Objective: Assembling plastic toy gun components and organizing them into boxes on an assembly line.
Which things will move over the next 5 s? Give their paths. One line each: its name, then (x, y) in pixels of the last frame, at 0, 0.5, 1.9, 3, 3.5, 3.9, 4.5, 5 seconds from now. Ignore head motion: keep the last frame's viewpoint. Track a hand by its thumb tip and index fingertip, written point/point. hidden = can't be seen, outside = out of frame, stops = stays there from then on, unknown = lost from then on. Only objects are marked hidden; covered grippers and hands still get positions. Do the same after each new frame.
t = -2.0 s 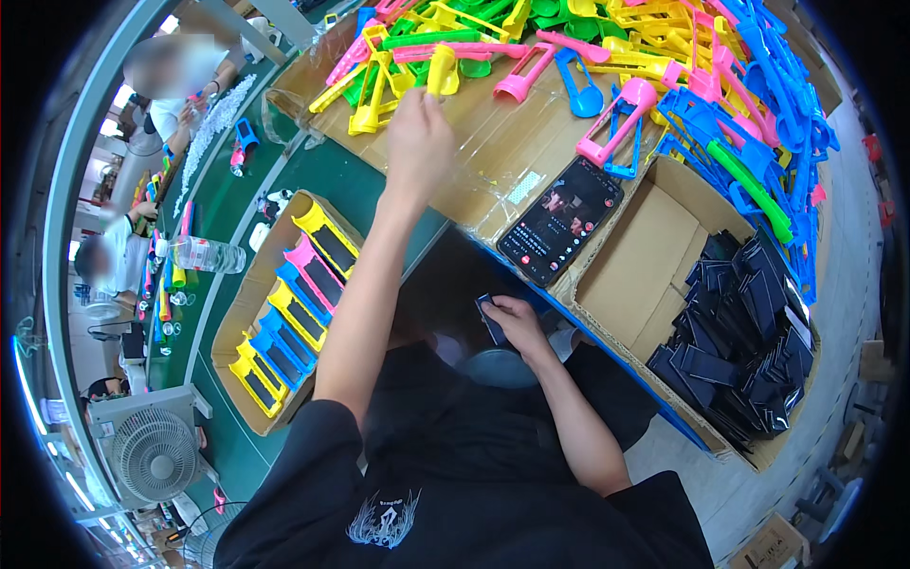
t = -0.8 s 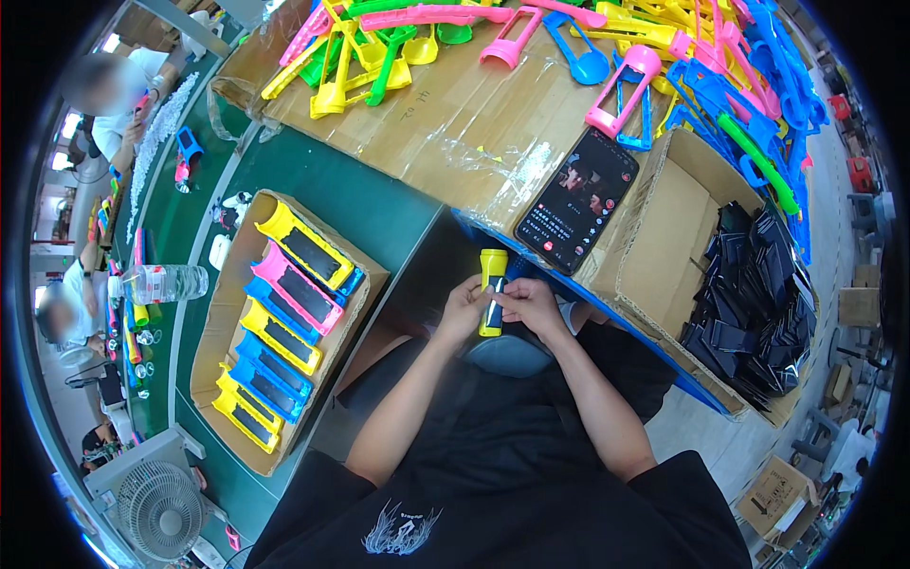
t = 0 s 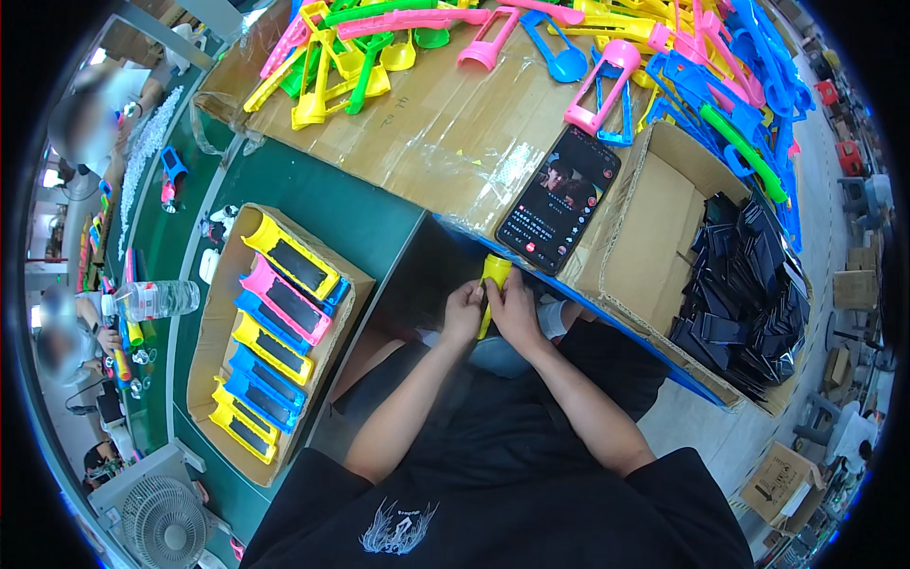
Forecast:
yellow plastic toy frame: (492, 292) (482, 288) (468, 280) (453, 275) (410, 415) (252, 325) (266, 328) (274, 332)
black rectangular insert panel: (486, 302) (479, 298) hidden hidden hidden (266, 332) (272, 327) (276, 331)
small stack of black panels: hidden hidden hidden hidden hidden hidden (715, 329) (740, 336)
left hand: (479, 287)/(488, 284) (471, 278)/(485, 274) (482, 296)/(485, 287) (459, 275)/(457, 269) (396, 423)/(392, 403) (242, 322)/(240, 317) (249, 311)/(219, 298) (243, 300)/(233, 280)
right hand: (487, 286)/(501, 273) (483, 287)/(488, 277) (489, 270)/(485, 269) (466, 311)/(463, 322) (500, 309)/(501, 322) (509, 397)/(498, 386) (723, 346)/(733, 319) (735, 349)/(736, 325)

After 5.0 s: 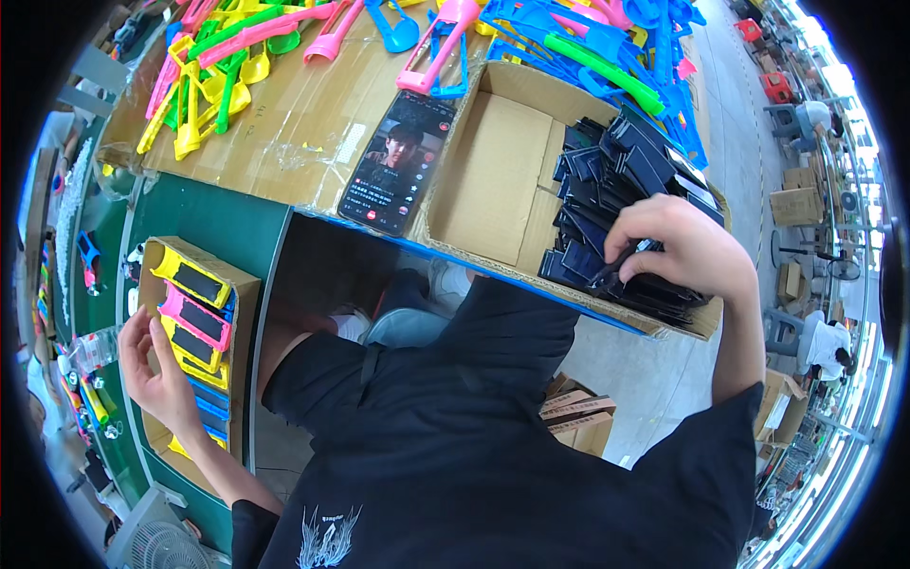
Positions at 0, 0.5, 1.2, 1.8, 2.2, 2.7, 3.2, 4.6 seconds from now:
small stack of black panels: (626, 259) (669, 257) (570, 246) (422, 297) (574, 303) (581, 194) (453, 124) hidden
empty shallow cardboard tray: hidden (78, 171) (78, 171) (81, 170) (164, 89) (210, 53) (174, 13) outside
left hand: (154, 324)/(144, 309) (571, 267)/(584, 246) (547, 288)/(513, 267) (119, 213)/(113, 196) (163, 228)/(167, 210) (209, 186)/(198, 167) (175, 194)/(176, 169) (155, 10)/(131, 43)
right hand: (626, 273)/(619, 248) (666, 267)/(666, 255) (590, 255)/(577, 226) (446, 288)/(435, 276) (572, 285)/(558, 281) (554, 195)/(565, 184) outside unknown

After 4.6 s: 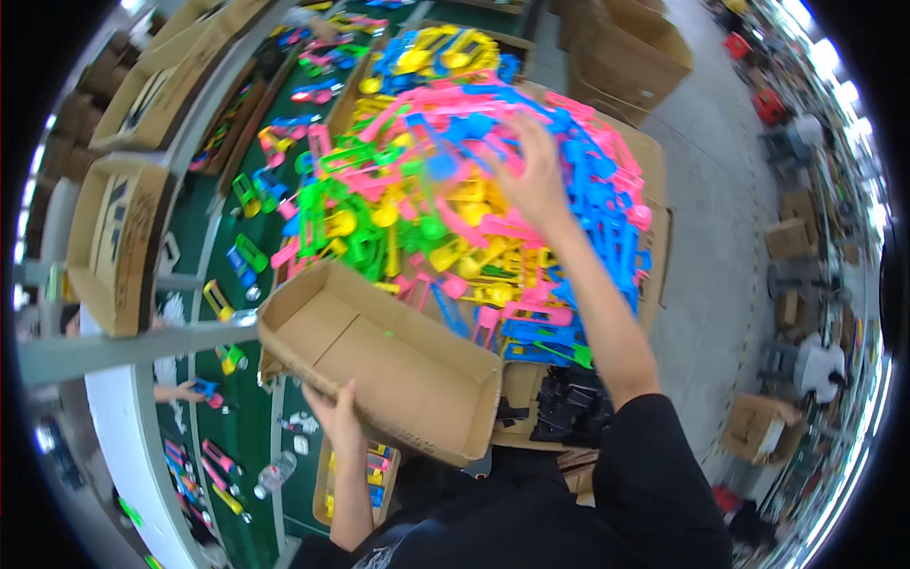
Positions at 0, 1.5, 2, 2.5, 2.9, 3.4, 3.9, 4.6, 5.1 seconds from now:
empty shallow cardboard tray: (381, 363) (735, 495) (708, 559) outside outside outside outside outside outside
left hand: (351, 383)/(311, 366) (745, 475)/(751, 453) (716, 547)/(718, 538) outside outside outside outside outside outside
right hand: (494, 161)/(516, 129) (536, 556)/(522, 556) (602, 481)/(600, 473) outside outside outside outside outside outside

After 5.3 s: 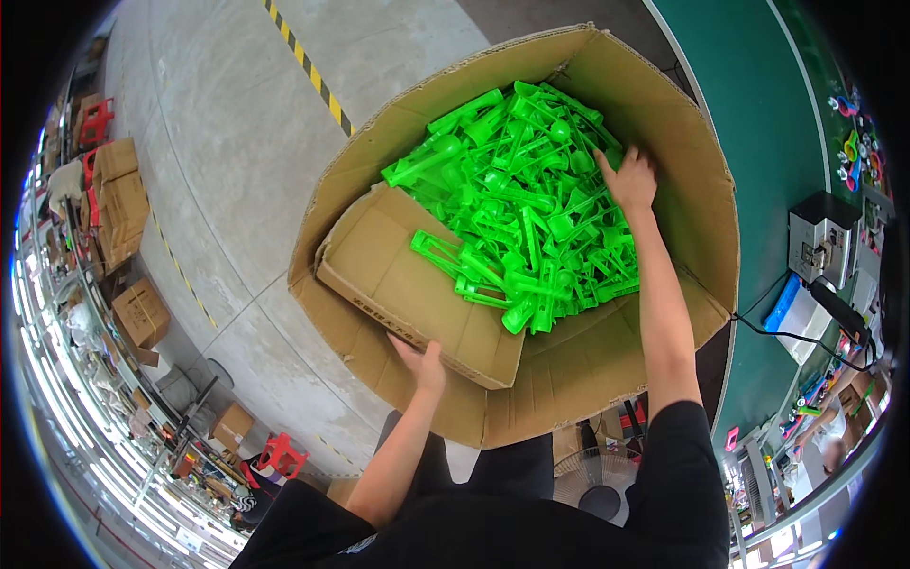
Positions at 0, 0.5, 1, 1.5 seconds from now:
bunch of green plastic toy frames: (491, 277) (491, 277) (490, 280) (458, 304)
left hand: (434, 341)/(391, 323) (456, 341)/(410, 318) (441, 344)/(405, 317) (423, 323)/(417, 311)
right hand: (593, 161)/(624, 147) (565, 201)/(591, 181) (508, 290)/(538, 252) (494, 315)/(490, 301)

